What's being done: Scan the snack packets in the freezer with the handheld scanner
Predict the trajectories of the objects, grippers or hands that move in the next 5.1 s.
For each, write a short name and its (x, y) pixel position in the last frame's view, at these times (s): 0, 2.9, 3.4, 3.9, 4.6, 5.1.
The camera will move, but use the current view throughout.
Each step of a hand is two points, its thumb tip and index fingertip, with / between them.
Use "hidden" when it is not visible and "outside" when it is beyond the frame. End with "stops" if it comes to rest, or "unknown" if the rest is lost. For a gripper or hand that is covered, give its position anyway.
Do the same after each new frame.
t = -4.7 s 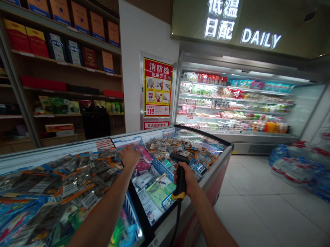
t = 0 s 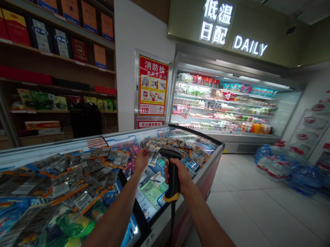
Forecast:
black and yellow handheld barcode scanner: (172, 174) (176, 175) (177, 171) (174, 171) (180, 176) (185, 174)
clear snack packet with tan trim: hidden hidden (155, 154) (154, 153) (154, 149) (140, 157)
right hand: (171, 158)/(167, 164) (174, 161)/(171, 165) (175, 156)/(171, 161) (172, 157)/(168, 162) (175, 164)/(173, 170) (179, 163)/(180, 170)

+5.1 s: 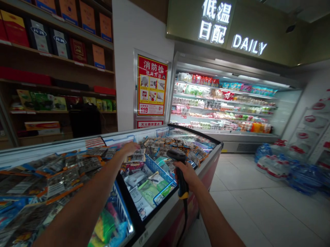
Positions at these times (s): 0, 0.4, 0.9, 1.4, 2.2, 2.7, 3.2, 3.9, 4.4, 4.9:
black and yellow handheld barcode scanner: (180, 174) (181, 172) (187, 173) (186, 174) (181, 173) (176, 172) (174, 172) (170, 172) (164, 171) (159, 162)
clear snack packet with tan trim: (136, 156) (132, 164) (128, 172) stops
clear snack packet with blue trim: hidden hidden hidden hidden (159, 156) (157, 153) (156, 149) (154, 150) (151, 153) (149, 151)
right hand: (174, 163)/(175, 170) (179, 161)/(178, 166) (185, 161)/(183, 166) (185, 162)/(182, 167) (179, 162)/(177, 167) (176, 158)/(172, 163) (173, 158)/(169, 163) (169, 159)/(166, 162) (163, 158)/(160, 162) (162, 151)/(158, 152)

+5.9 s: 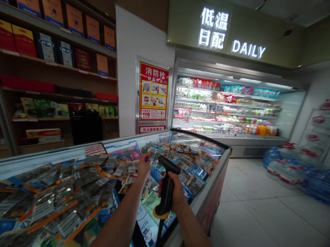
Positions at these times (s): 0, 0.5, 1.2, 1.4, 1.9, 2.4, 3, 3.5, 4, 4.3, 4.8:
black and yellow handheld barcode scanner: (167, 187) (168, 186) (170, 184) (173, 182) (186, 180) (184, 184) (195, 179) (193, 183) (169, 180) (171, 184) (168, 189)
clear snack packet with tan trim: (128, 186) (128, 186) (128, 186) (128, 186) (132, 197) (115, 187) hidden hidden hidden hidden hidden
clear snack packet with blue trim: (152, 158) (153, 158) (139, 154) (118, 157) (110, 170) hidden hidden hidden hidden hidden hidden
dark snack packet with yellow trim: hidden hidden hidden hidden hidden hidden hidden (167, 166) (150, 158) (150, 155) (152, 154)
left hand: (149, 161)/(150, 158) (152, 160)/(150, 157) (138, 159)/(138, 153) (118, 162)/(117, 155) (143, 172)/(143, 164) (129, 174)/(126, 172) (154, 167)/(152, 164) (172, 177)/(169, 173) (155, 163)/(151, 162) (153, 162)/(150, 160) (146, 158)/(148, 156)
right hand: (169, 171)/(163, 174) (171, 170)/(165, 174) (172, 171)/(167, 175) (176, 170)/(171, 173) (187, 169)/(183, 171) (187, 172)/(182, 174) (196, 167)/(192, 170) (195, 171)/(191, 174) (172, 165)/(166, 168) (172, 169)/(167, 173) (168, 172)/(163, 177)

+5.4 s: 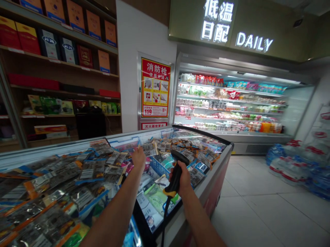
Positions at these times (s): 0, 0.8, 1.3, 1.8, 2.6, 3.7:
black and yellow handheld barcode scanner: (176, 173) (186, 170) (184, 172) (182, 171) (180, 165) (203, 171)
dark snack packet with yellow trim: (148, 149) (99, 157) (104, 157) stops
dark snack packet with yellow trim: hidden hidden hidden (168, 148) (158, 151) (129, 159)
left hand: (140, 146)/(144, 148) (113, 146)/(110, 141) (167, 149)/(161, 148) (164, 154)/(165, 151) (153, 155)/(154, 152) (184, 160)/(174, 156)
right hand: (179, 161)/(175, 164) (188, 160)/(184, 163) (185, 161)/(182, 164) (184, 159)/(180, 163) (179, 150)/(176, 156) (202, 158)/(200, 163)

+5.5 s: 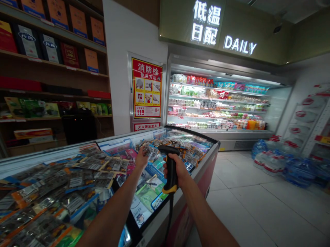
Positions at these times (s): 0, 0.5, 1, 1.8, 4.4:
black and yellow handheld barcode scanner: (171, 169) (171, 168) (173, 170) (185, 170) (167, 158)
small clear snack packet with dark contents: (150, 152) (149, 151) (139, 156) (118, 165) hidden
right hand: (169, 154)/(165, 160) (170, 154)/(166, 159) (172, 158)/(170, 163) (183, 160)/(182, 164) (166, 149)/(165, 153)

